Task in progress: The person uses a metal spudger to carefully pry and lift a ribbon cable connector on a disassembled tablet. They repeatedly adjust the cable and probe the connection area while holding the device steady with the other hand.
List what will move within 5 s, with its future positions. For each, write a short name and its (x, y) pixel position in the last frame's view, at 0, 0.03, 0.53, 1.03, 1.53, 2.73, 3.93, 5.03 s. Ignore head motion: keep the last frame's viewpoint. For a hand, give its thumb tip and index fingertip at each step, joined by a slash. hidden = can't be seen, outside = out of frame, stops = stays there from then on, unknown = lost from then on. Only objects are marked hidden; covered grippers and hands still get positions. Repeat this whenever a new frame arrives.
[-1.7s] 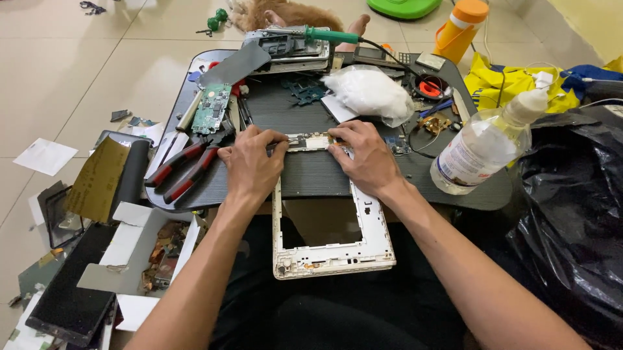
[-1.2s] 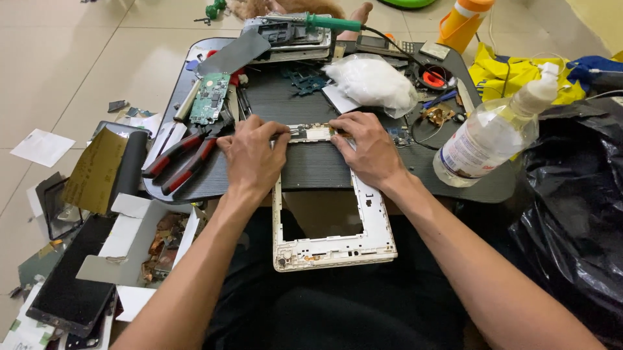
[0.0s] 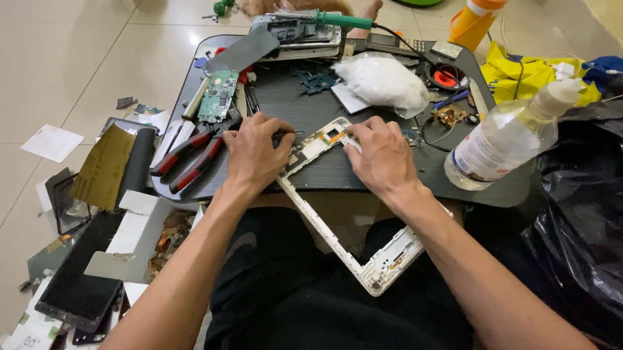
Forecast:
white tablet frame: (361, 200) (362, 201) (353, 177) (374, 164) stops
curved metal tweezers: (289, 135) (289, 135) (258, 109) (269, 141) (268, 145) (271, 145) stops
left hand: (290, 135)/(290, 133) (291, 135)/(290, 133) (265, 110)/(264, 106) (278, 142)/(277, 136) (281, 145)/(280, 142) stops
right hand: (348, 150)/(350, 133) (347, 150)/(348, 135) (318, 144)/(307, 130) (313, 139)/(313, 129) (295, 164)/(305, 126) (295, 172)/(303, 130) stops

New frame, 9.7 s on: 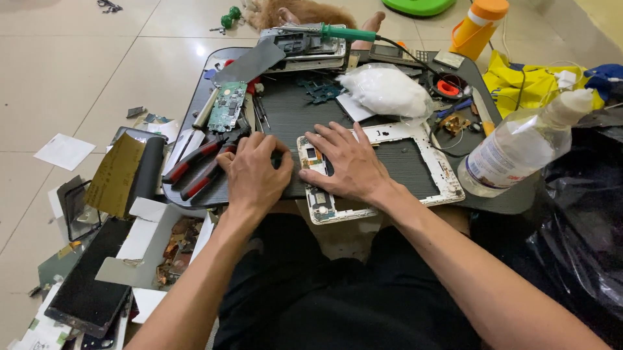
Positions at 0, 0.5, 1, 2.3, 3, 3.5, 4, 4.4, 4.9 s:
curved metal tweezers: (278, 155) (277, 155) (278, 154) (282, 156) (283, 155) (281, 159) (285, 174) (280, 178) (280, 179)
left hand: (287, 155)/(284, 154) (285, 155)/(283, 154) (285, 156)/(283, 155) (287, 159)/(285, 157) (287, 157)/(285, 155) (290, 159)/(287, 158) (293, 176)/(293, 168) stops
right hand: (301, 173)/(307, 134) (301, 174)/(307, 136) (300, 175)/(313, 133) (301, 176)/(315, 133) (300, 176)/(314, 133) (300, 176)/(313, 132) (318, 157)/(312, 133) (317, 153)/(312, 133) (315, 152)/(312, 133)

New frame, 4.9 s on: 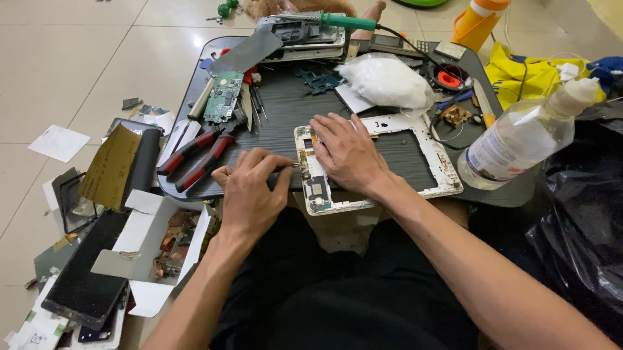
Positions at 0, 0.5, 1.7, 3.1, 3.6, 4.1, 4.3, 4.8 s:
curved metal tweezers: (279, 169) (276, 172) (283, 161) (278, 150) (274, 129) (280, 125) stops
left hand: (288, 166)/(289, 159) (282, 169)/(284, 162) (292, 162)/(289, 158) (287, 151)/(286, 144) (275, 133)/(277, 120) (275, 138)/(282, 126) (279, 138)/(283, 127) (285, 138)/(285, 127)
right hand: (316, 143)/(313, 123) (316, 143)/(313, 122) (317, 142)/(313, 122) (316, 142)/(313, 121) (315, 142)/(313, 120) (315, 141)/(313, 120) (313, 136)/(318, 119) (345, 105)/(350, 98)

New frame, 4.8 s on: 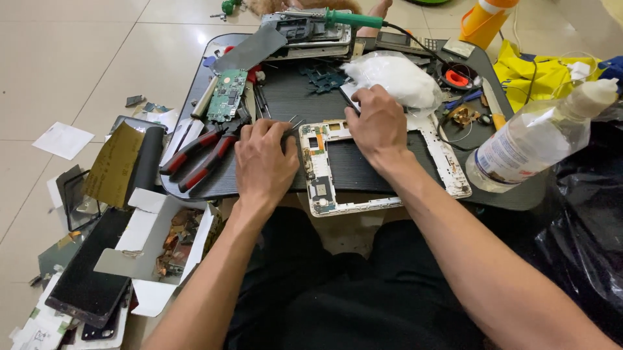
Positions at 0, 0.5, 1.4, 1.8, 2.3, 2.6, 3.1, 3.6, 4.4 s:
curved metal tweezers: (286, 130) (285, 132) (279, 144) (279, 144) (279, 144) (279, 144) (285, 145) (290, 146) (298, 125)
plastic bag of white cotton: (393, 80) (393, 83) (372, 105) (389, 108) (389, 108) (411, 90) (407, 95) stops
small cotton wad: hidden hidden hidden hidden (347, 133) (324, 139) (317, 131) (358, 131) (350, 131)
left hand: (289, 140)/(289, 129) (287, 139)/(289, 129) (337, 111)/(323, 107) (342, 131)/(331, 142) (345, 138)/(344, 160) (319, 143)/(326, 150) (322, 134)/(305, 129) (312, 126)/(299, 133) (293, 131)/(298, 122)
right hand: (350, 106)/(356, 100) (366, 108)/(367, 103) (362, 117)/(365, 111) (344, 125)/(333, 104) (344, 109)/(340, 93) (385, 67)/(369, 61) (329, 151)/(320, 108) (349, 132)/(345, 149) (360, 126)/(348, 121)

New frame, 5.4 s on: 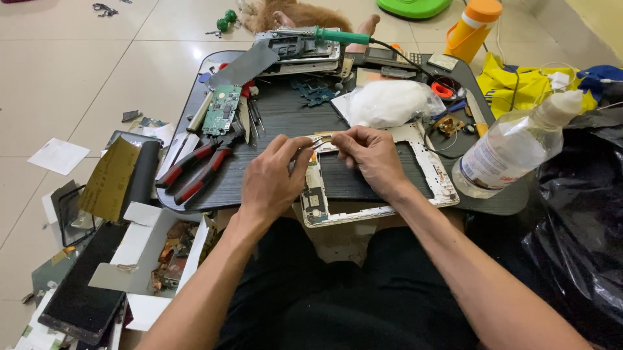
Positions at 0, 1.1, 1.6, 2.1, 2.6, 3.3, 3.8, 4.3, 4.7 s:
clear plastic alcohol bottle: (509, 150) (509, 150) (509, 150) (509, 150) (509, 150) (509, 150) (493, 141) (396, 142) (394, 144)
right hand: (333, 134)/(333, 143) (329, 147)/(334, 139) (323, 152)/(326, 137) (328, 146)/(327, 140) (332, 146)/(326, 135) (415, 150)/(407, 152) (454, 155)/(519, 135) (389, 159)/(403, 118) (394, 162)/(397, 122)

